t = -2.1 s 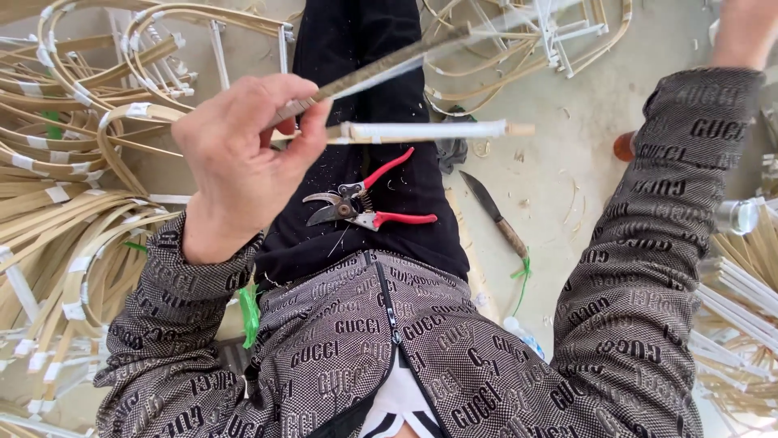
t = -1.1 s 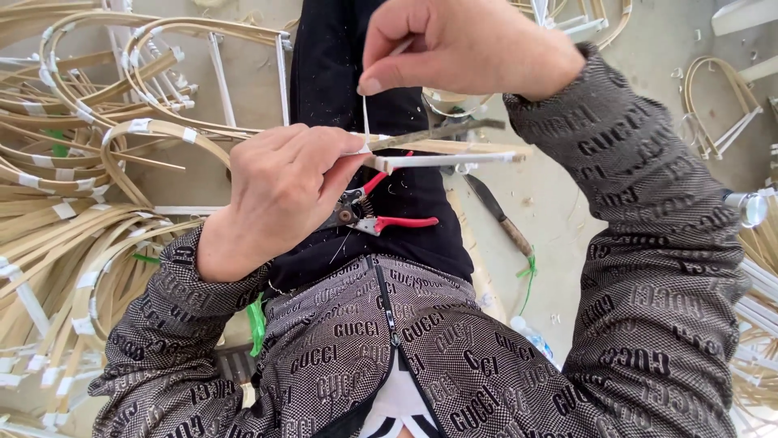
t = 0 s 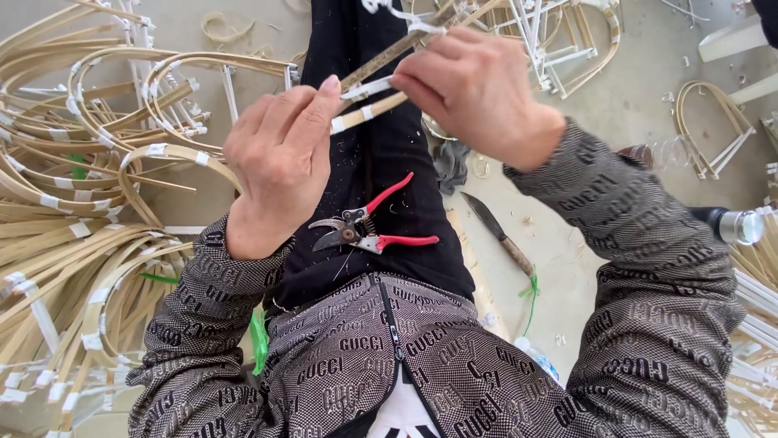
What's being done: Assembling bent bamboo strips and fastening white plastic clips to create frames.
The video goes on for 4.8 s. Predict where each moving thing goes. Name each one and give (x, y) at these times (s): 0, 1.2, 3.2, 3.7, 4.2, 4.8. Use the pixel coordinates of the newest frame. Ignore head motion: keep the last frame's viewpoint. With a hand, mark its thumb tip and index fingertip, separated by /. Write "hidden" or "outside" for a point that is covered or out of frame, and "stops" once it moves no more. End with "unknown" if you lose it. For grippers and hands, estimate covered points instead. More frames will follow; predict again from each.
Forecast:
bent bamboo frame with crossbars: (355, 97) (372, 122) (396, 175) (357, 150) (313, 76) (364, 104)
white plastic binding strip: (407, 24) (359, 129) (404, 85) (369, 87) (464, 64) (351, 128)
left hand: (327, 108)/(336, 77) (329, 118)/(345, 91) (371, 172)/(371, 160) (306, 168)/(307, 145) (226, 99)/(222, 91) (328, 121)/(325, 113)
right hand: (398, 87)/(415, 84) (536, 49)/(527, 42) unknown

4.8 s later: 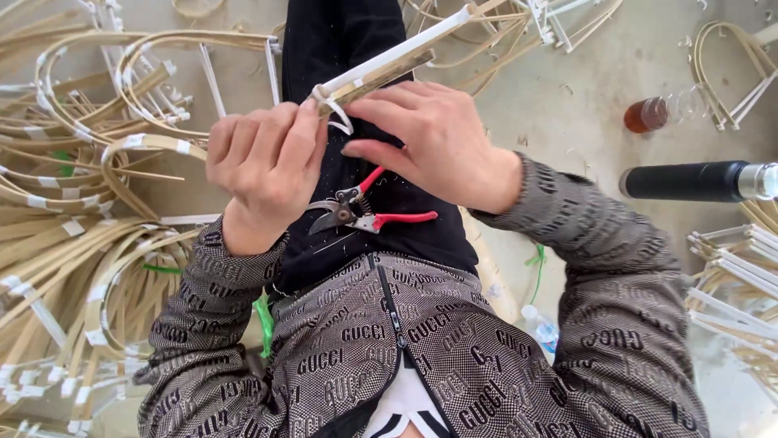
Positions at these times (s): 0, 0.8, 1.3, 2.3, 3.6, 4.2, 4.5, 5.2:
bent bamboo frame with crossbars: (353, 88) (342, 85) (331, 107) (350, 100) (335, 83) (335, 74) (326, 69) (340, 97)
white plastic binding strip: (340, 117) (335, 119) (378, 146) (357, 83) (335, 97) (335, 89) (377, 100) (371, 110)
left hand: (315, 110)/(309, 102) (311, 116)/(304, 92) (340, 134)/(326, 129) (345, 121)/(329, 112) (300, 86)/(302, 62) (307, 81)/(300, 65) (283, 77)/(277, 65) (306, 99)/(294, 97)
right hand: (350, 149)/(352, 112) (364, 133)/(356, 134) (339, 81)/(340, 79) (368, 61)/(371, 63) (379, 122)/(358, 107) (363, 105)/(350, 88) (437, 117)/(464, 25) (432, 83)/(415, 62)

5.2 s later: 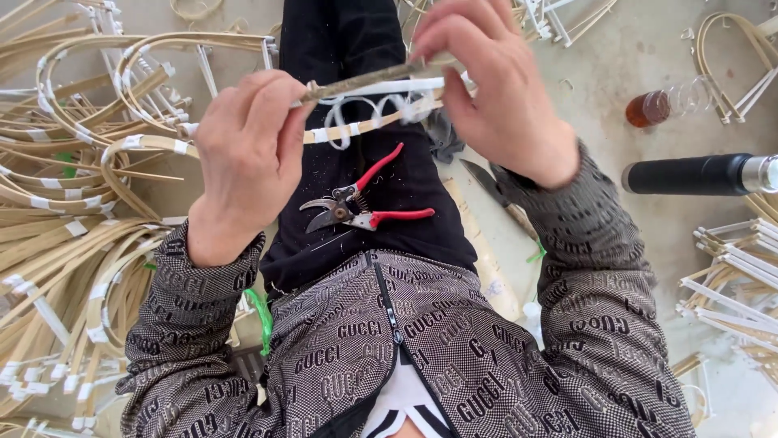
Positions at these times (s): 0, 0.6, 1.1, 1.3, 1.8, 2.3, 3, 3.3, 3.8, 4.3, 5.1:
bent bamboo frame with crossbars: (340, 100) (296, 127) (339, 133) (358, 133) (320, 129) (372, 131) (325, 111) (342, 114) (354, 122) (360, 134) (398, 142)
white plastic binding strip: (371, 112) (318, 153) (323, 158) (349, 101) (483, 38) (361, 111) (339, 130) (350, 134) (380, 94) (389, 107) (427, 61)
left hand: (307, 102)/(296, 100) (278, 110)/(273, 93) (318, 129)/(318, 109) (333, 133)/(333, 110) (277, 101)/(265, 87) (342, 127)/(343, 113) (328, 135)/(329, 117) (316, 117)/(315, 94) (334, 133)/(324, 120) (340, 139)/(343, 118) (369, 165)/(377, 150)
right hand: (430, 85)/(413, 64) (344, 141)/(331, 131) (341, 135)/(338, 121) (367, 104)/(366, 102) outside (435, 75)/(411, 46) (357, 153)/(364, 136) (387, 157)/(384, 145) (379, 102)/(380, 97) (364, 128)/(367, 130) (390, 78)/(395, 71)

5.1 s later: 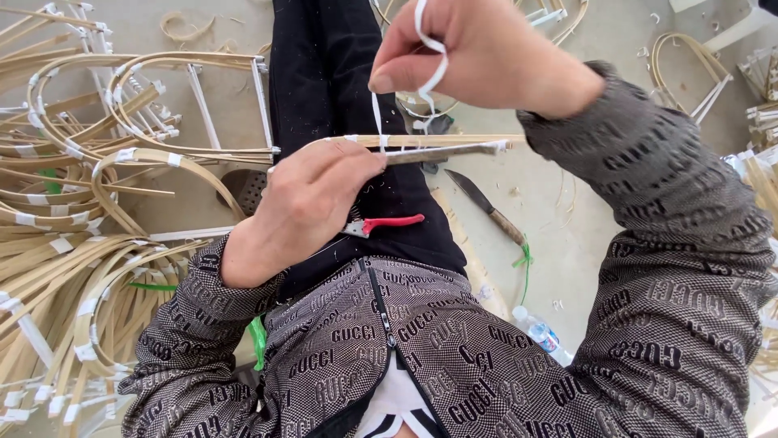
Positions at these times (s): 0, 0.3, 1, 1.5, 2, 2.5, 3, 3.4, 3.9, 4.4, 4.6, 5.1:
bent bamboo frame with crossbars: (395, 151) (378, 137) (368, 118) (378, 128) (355, 103) (358, 108) (386, 138) (336, 143) (341, 77) (260, 33) (209, 2) (359, 64)
white plastic binding strip: (419, 73) (438, 157) (418, 89) (410, 49) (407, 163) (418, 120) (395, 49) (383, 151) (406, 123) (404, 103) (375, 99) (340, 115)
left hand: (368, 174)/(375, 159) (360, 145)/(365, 116) (340, 122)/(345, 99) (369, 140)/(349, 122) (340, 107)/(336, 87) (340, 125)/(331, 100) (368, 140)/(352, 126) (340, 121)/(324, 120) (317, 100)/(310, 77) (206, 48)/(199, 37) (138, 28)/(131, 22) (324, 81)/(325, 59)
right hand: (384, 90)/(388, 84) (396, 180)/(391, 165) (411, 95)/(384, 81) (399, 63)/(393, 48) (412, 163)/(381, 155) (410, 124)/(390, 112) (387, 56)/(385, 49) (364, 143)/(354, 130) (407, 141)/(379, 123) (600, 160)/(600, 178) (573, 151)/(552, 149) (465, 110)/(456, 90)

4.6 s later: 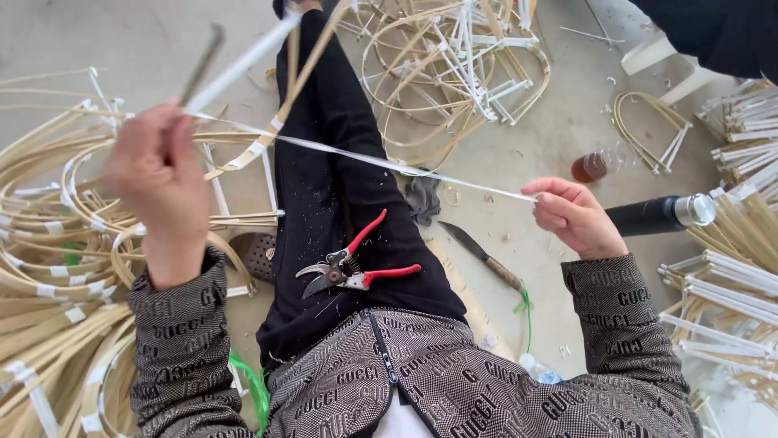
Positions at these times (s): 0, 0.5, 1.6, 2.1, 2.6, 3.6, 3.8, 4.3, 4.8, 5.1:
bent bamboo frame with crossbars: (237, 91) (357, 133) (334, 143) (345, 172) (361, 155) (369, 202) (367, 195) (359, 180) (353, 148) (354, 161)
white plastic binding strip: (371, 159) (341, 173) (338, 159) (352, 170) (353, 184) (347, 176) (353, 167) (385, 156) (363, 178) (363, 181)
left hand: (180, 113)/(176, 109) (328, 147)/(329, 130) (308, 155)/(307, 137) (350, 198)/(340, 184) (351, 175)/(341, 164) (345, 207)/(341, 193) (346, 206)/(339, 193) (341, 169)/(338, 161) (345, 164)/(341, 147) (337, 158)/(335, 139)
right hand: (549, 197)/(531, 196) (448, 165)/(439, 149) (358, 167)/(361, 162) (358, 156)/(365, 147) (366, 218)/(369, 204) (357, 168)/(363, 157) (365, 161)/(374, 147) (376, 215)/(383, 203) (383, 196)/(389, 187) (387, 208)/(383, 197)

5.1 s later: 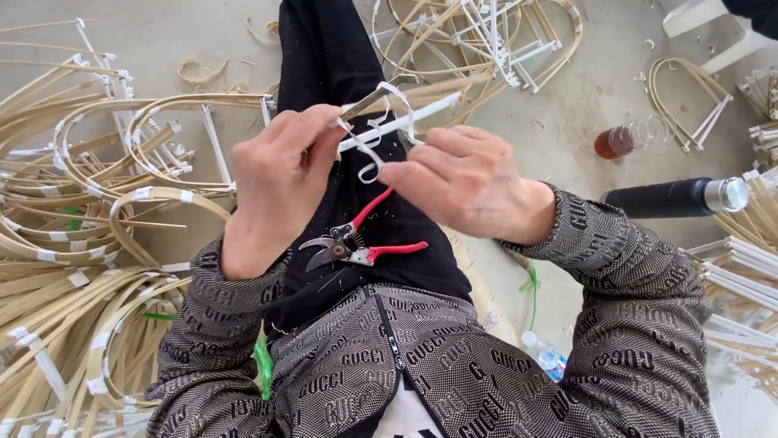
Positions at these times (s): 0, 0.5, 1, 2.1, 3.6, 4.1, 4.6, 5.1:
bent bamboo frame with crossbars: (359, 128) (333, 122) (285, 95) (388, 151) (397, 162) (377, 160) (399, 168) (378, 161)
white plastic binding strip: (370, 151) (378, 124) (442, 83) (374, 142) (394, 133) (376, 165) (391, 136) (405, 130)
left hand: (340, 125)/(337, 103) (305, 110)/(306, 81) (226, 72)/(224, 49) (362, 148)/(361, 131) (372, 168)/(379, 150) (366, 159)/(360, 145) (377, 177)/(378, 158) (362, 155)/(360, 135)
right hand: (395, 181)/(391, 169) (433, 148)/(440, 140) (643, 98)/(672, 122) (392, 138)/(391, 138) (406, 128)/(410, 123) (400, 198)/(404, 187) (403, 129)/(398, 117) (424, 202)/(404, 186)

